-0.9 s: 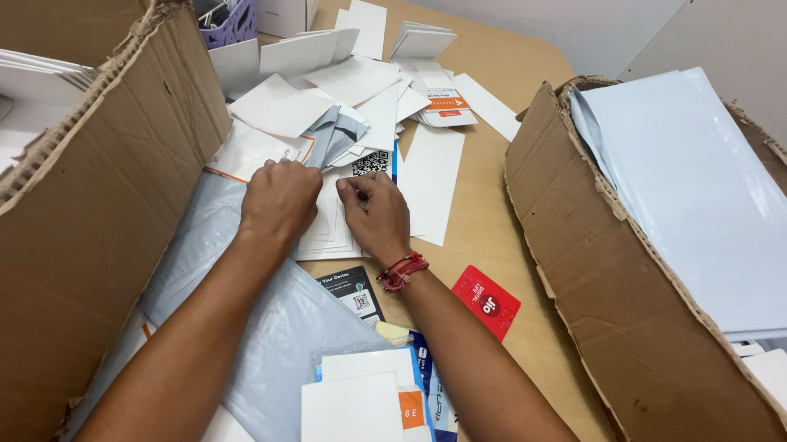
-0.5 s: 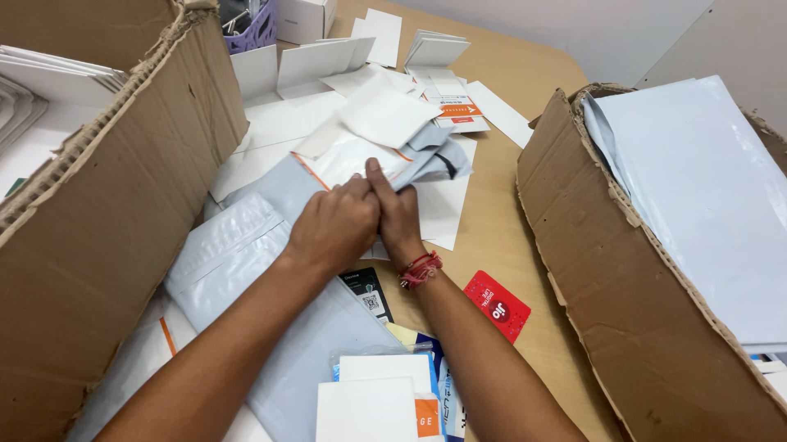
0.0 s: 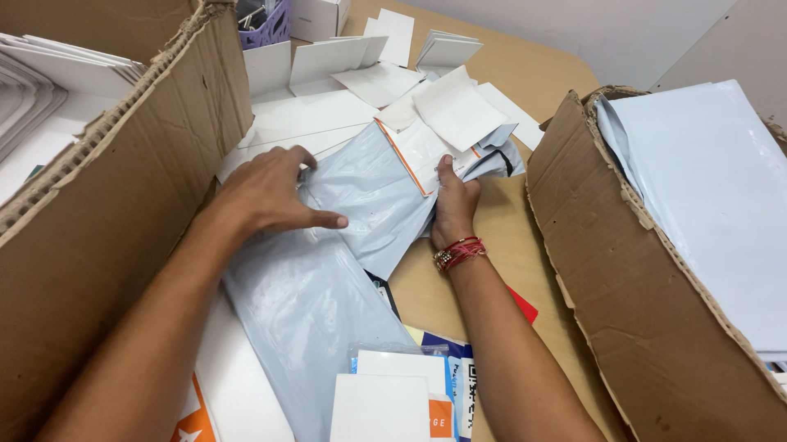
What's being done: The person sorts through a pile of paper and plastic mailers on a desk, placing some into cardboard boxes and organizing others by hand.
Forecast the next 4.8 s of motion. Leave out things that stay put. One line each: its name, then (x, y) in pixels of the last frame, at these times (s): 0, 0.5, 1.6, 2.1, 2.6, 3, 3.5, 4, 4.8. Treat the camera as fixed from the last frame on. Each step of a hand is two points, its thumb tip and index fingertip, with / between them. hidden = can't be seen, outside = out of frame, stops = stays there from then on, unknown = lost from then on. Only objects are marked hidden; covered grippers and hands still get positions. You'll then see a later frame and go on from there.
bundle of pale blue plastic mailers: (350, 233) (338, 255) (370, 161) (614, 165) outside outside outside outside outside
folded white paper sheet: (459, 108) (337, 122) (295, 129) stops
left hand: (337, 230)/(300, 160) (308, 206)/(284, 139) (355, 148)/(332, 153) (548, 86)/(483, 30) outside outside outside (576, 192)/(561, 163) (355, 211)/(318, 173)
right hand: (445, 156)/(442, 154) (375, 176)/(367, 173) (381, 198)/(390, 152) (602, 130)/(637, 76) unknown

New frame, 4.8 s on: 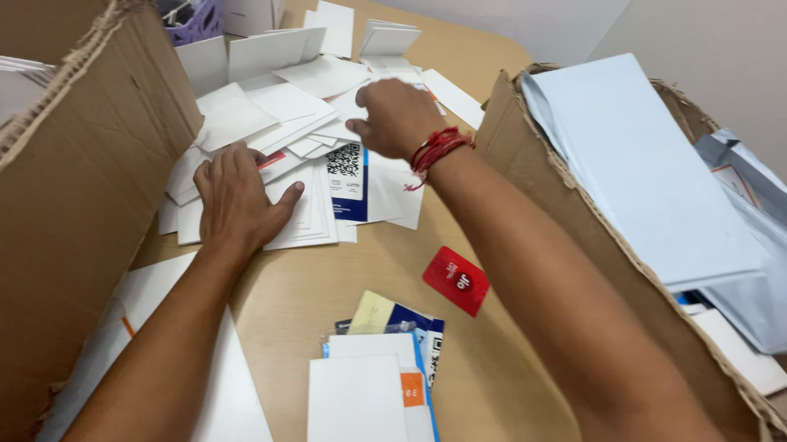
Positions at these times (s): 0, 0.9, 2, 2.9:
folded white paper sheet: (231, 117) (231, 117) (323, 120) (231, 115)
stack of white envelopes and cards: (277, 120) (269, 123) (316, 163) (261, 178)
white envelopes with green logo: hidden (292, 159) (366, 103) (343, 121)
left hand: (298, 193)/(258, 160) (281, 172)/(235, 124) (291, 154)/(321, 145) (228, 132)/(237, 134)
right hand: (353, 125)/(368, 109) (327, 144)/(333, 128) (385, 112)/(359, 116) (373, 122)/(412, 134)

